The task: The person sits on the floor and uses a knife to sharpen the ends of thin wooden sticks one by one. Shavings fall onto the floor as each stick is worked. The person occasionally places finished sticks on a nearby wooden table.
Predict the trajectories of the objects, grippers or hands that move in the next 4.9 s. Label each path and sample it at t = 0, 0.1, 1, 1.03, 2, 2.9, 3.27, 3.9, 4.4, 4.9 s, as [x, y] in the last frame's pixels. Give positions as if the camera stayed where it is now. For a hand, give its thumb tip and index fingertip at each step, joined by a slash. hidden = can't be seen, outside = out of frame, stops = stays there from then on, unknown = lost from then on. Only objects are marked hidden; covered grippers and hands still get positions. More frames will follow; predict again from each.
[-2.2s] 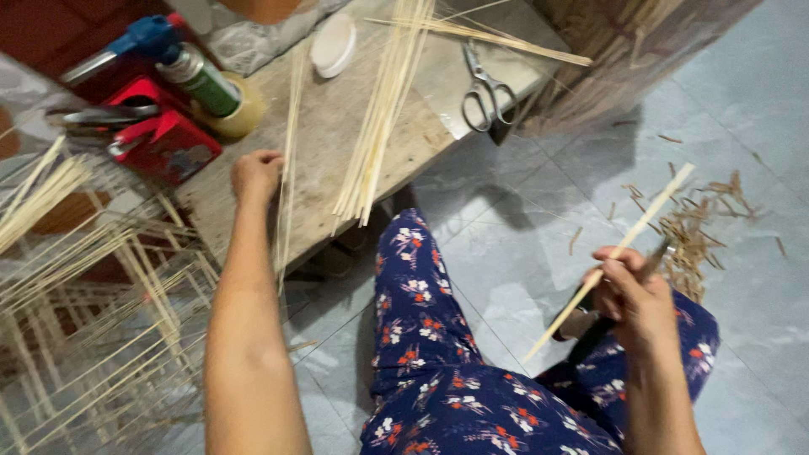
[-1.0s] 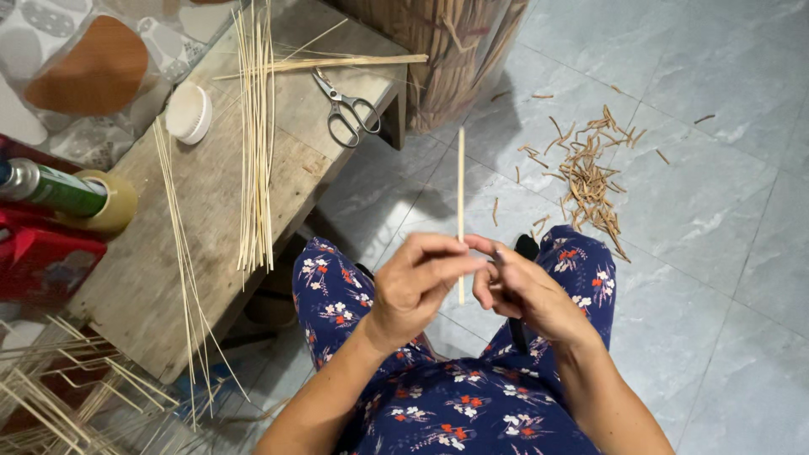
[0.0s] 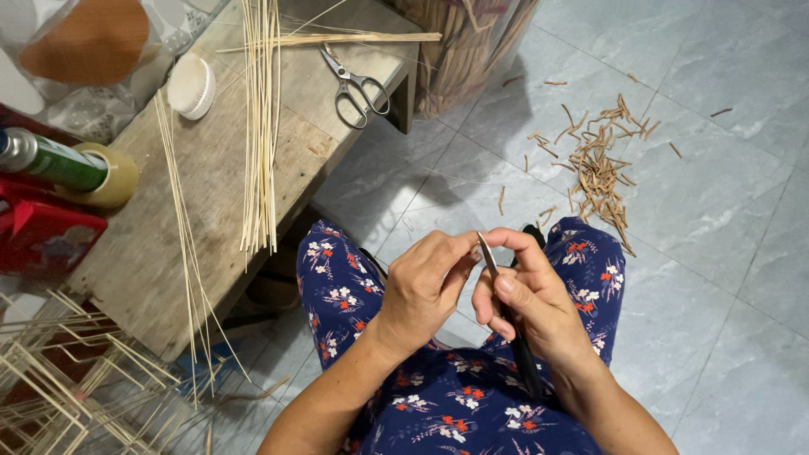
black-handled knife: [509, 313] [509, 313] [508, 313] [508, 313] [501, 306] [507, 322] [491, 322] [499, 289] [491, 286] [509, 292]
thin wooden stick: [475, 252] [475, 251] [474, 250] [474, 250] [477, 241] [474, 238] [431, 222] [432, 224] [451, 240] [445, 244]
thin wooden stick: hidden hidden hidden hidden hidden hidden hidden [410, 251] [418, 250] [427, 249]
left hand: [470, 259]/[478, 233] [469, 259]/[480, 233] [464, 257]/[478, 234] [464, 257]/[478, 234] [465, 246]/[472, 232] [476, 234]/[478, 223] [428, 191]/[429, 181] [400, 172]/[400, 160] [394, 175]/[397, 160] [455, 214]/[453, 201]
right hand: [504, 274]/[484, 239] [504, 273]/[486, 238] [500, 275]/[483, 238] [499, 275]/[484, 238] [495, 259]/[483, 233] [481, 255]/[470, 235] [451, 268]/[446, 258] [477, 251]/[468, 240] [459, 263]/[453, 269] [504, 236]/[473, 220]

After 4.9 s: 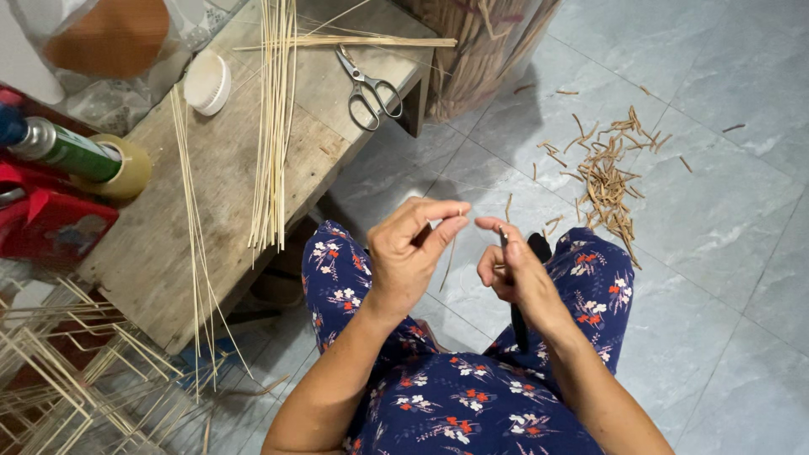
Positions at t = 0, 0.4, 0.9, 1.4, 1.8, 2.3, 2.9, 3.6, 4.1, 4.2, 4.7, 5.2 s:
black-handled knife: [514, 297] [518, 307] [516, 309] [513, 309] [509, 308] [510, 307] [507, 302] [512, 309] [505, 319] [499, 321] [497, 300] [529, 257]
thin wooden stick: [453, 246] [487, 231] [485, 235] [484, 233] [481, 230] [482, 232] [482, 237] [476, 238] [461, 235] [449, 237] [429, 183] [550, 198]
thin wooden stick: [435, 251] [443, 250] [448, 258] [415, 260] [409, 259] [406, 262] [413, 258] hidden hidden hidden hidden hidden
left hand: [463, 218]/[462, 204] [481, 236]/[477, 229] [483, 242]/[479, 231] [480, 239]/[480, 230] [478, 236]/[476, 226] [475, 239]/[482, 223] [477, 240]/[480, 227] [469, 240]/[463, 211] [469, 225]/[461, 222] [445, 210]/[435, 210] [356, 176]/[354, 175] [423, 245]/[425, 245]
right hand: [510, 241]/[480, 224] [516, 267]/[498, 230] [512, 266]/[493, 235] [510, 267]/[493, 235] [502, 263]/[491, 234] [505, 261]/[489, 234] [503, 249]/[492, 228] [497, 248]/[488, 231] [467, 253]/[461, 240] [461, 257]/[457, 246] [479, 257]/[461, 254] [536, 205]/[525, 206]

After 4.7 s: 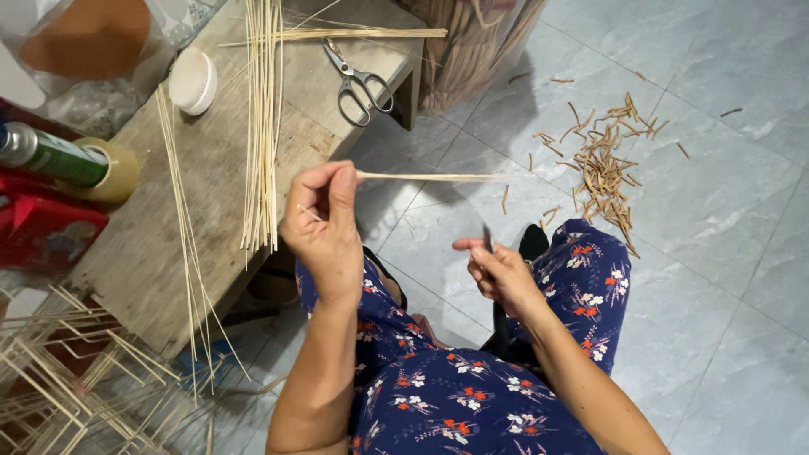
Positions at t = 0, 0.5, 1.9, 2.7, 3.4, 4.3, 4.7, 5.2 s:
black-handled knife: [496, 293] [526, 250] [527, 269] [518, 303] [521, 292] [575, 262] [567, 271] [582, 253]
thin wooden stick: [423, 177] [546, 189] [489, 243] [539, 199] [538, 222] [503, 261] [483, 208] [501, 231]
left hand: [349, 171]/[347, 170] [419, 239]/[422, 240] [479, 262]/[483, 256] [470, 278]/[475, 278] [459, 300]/[462, 300] [432, 316]/[438, 316] [425, 284]/[429, 284] [428, 292]/[435, 291]
right hand: [476, 250]/[458, 248] [533, 197]/[521, 198] [504, 232]/[496, 223] [497, 283]/[486, 240] [501, 269]/[496, 254] [567, 220]/[558, 212] [560, 225]/[543, 194] [582, 206]/[581, 153]

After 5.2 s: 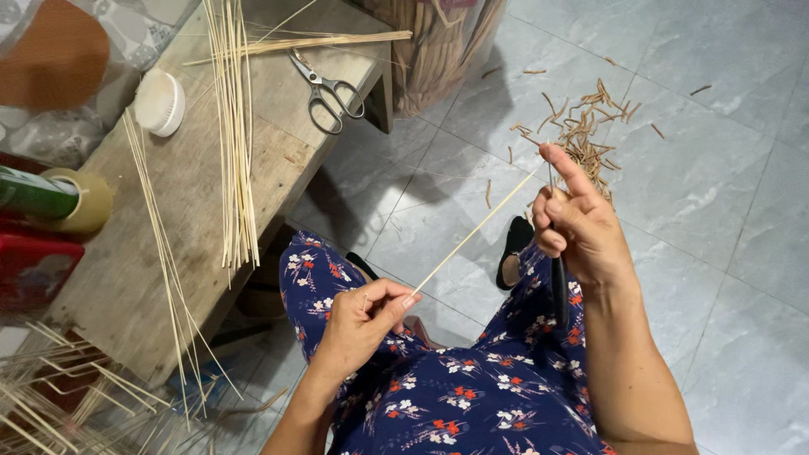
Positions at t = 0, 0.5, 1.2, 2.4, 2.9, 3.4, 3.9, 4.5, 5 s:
black-handled knife: [556, 246] [551, 238] [539, 224] [508, 283] [530, 279] [482, 289] [498, 274] [477, 287] [509, 261]
thin wooden stick: [475, 231] [469, 232] [481, 235] [442, 212] [486, 218] [502, 211] [490, 218] [495, 218] [479, 239]
left hand: [409, 299]/[417, 297] [408, 300]/[414, 298] [430, 306]/[434, 312] [422, 261]/[426, 249] [414, 254]/[411, 246] [432, 257]/[430, 248] [427, 273]/[427, 266] [431, 279]/[429, 272] [416, 294]/[418, 287]
right hand: [550, 201]/[546, 147] [538, 208]/[541, 157] [536, 196]/[546, 157] [498, 246]/[480, 206] [521, 251]/[501, 211] [460, 275]/[447, 232] [477, 256]/[466, 228] [457, 274]/[447, 251] [495, 244]/[485, 230]

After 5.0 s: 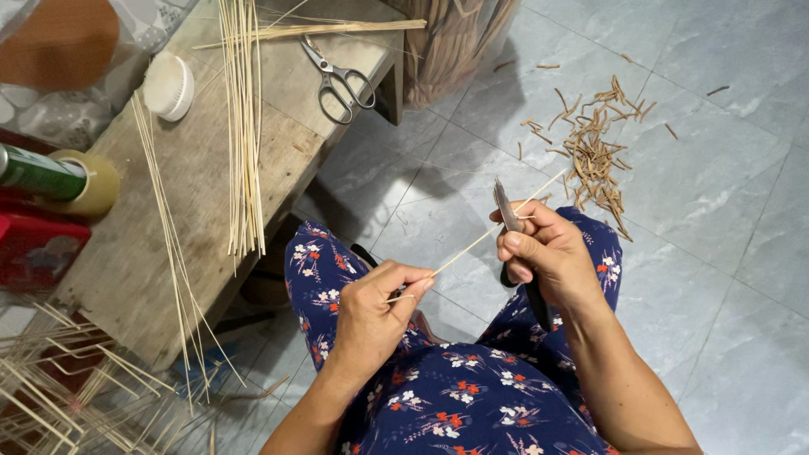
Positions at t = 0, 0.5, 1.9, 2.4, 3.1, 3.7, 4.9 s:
black-handled knife: [522, 253] [541, 243] [513, 271] [523, 260] [480, 272] [490, 276] [479, 274]
thin wooden stick: [493, 229] [492, 234] [484, 211] [515, 196] [506, 176] [488, 192] [476, 203]
thin wooden stick: hidden hidden [211, 157] [320, 190] [444, 229] [430, 245] [400, 227]
left hand: [428, 282]/[430, 275] [430, 286]/[432, 279] [301, 193]/[302, 186] [414, 243]/[414, 228] [433, 259]/[435, 257] [428, 269]/[432, 266] [416, 276]/[423, 277]
right hand: [509, 235]/[499, 221] [531, 219]/[524, 205] [501, 230]/[475, 207] [505, 225]/[481, 205] [455, 256]/[446, 236] [460, 248]/[454, 234] [453, 258]/[439, 233]

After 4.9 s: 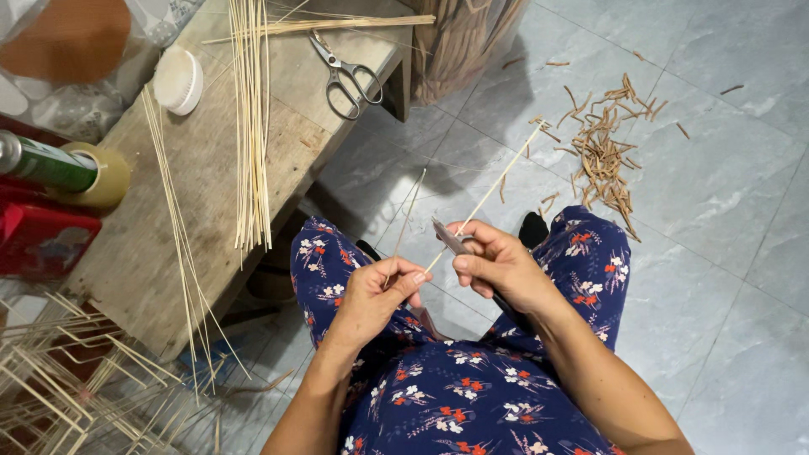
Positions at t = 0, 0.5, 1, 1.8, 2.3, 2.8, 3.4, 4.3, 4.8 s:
black-handled knife: [483, 276] [509, 247] [565, 215] [512, 256] [531, 260] [476, 288] [480, 297] [468, 291] [491, 273]
thin wooden stick: [480, 205] [470, 225] [452, 242] [447, 244] [427, 230] [414, 172] [412, 190] [409, 181] hidden
thin wooden stick: [404, 227] [383, 235] [367, 249] [375, 237] [351, 212] [355, 164] [368, 182] [394, 186] hidden
left hand: [419, 277]/[427, 278] [412, 287]/[421, 291] [397, 297]/[404, 302] [406, 291]/[415, 294] [402, 267]/[412, 270] [423, 217]/[428, 215] [407, 215]/[427, 211] [419, 223]/[428, 216] [279, 173]/[287, 169]
right hand: [457, 260]/[443, 234] [487, 222]/[476, 208] [563, 167]/[554, 154] [490, 222]/[479, 201] [512, 210]/[506, 174] [446, 254]/[435, 252] [440, 267]/[440, 273] [435, 267]/[441, 284] [465, 251]/[455, 257]

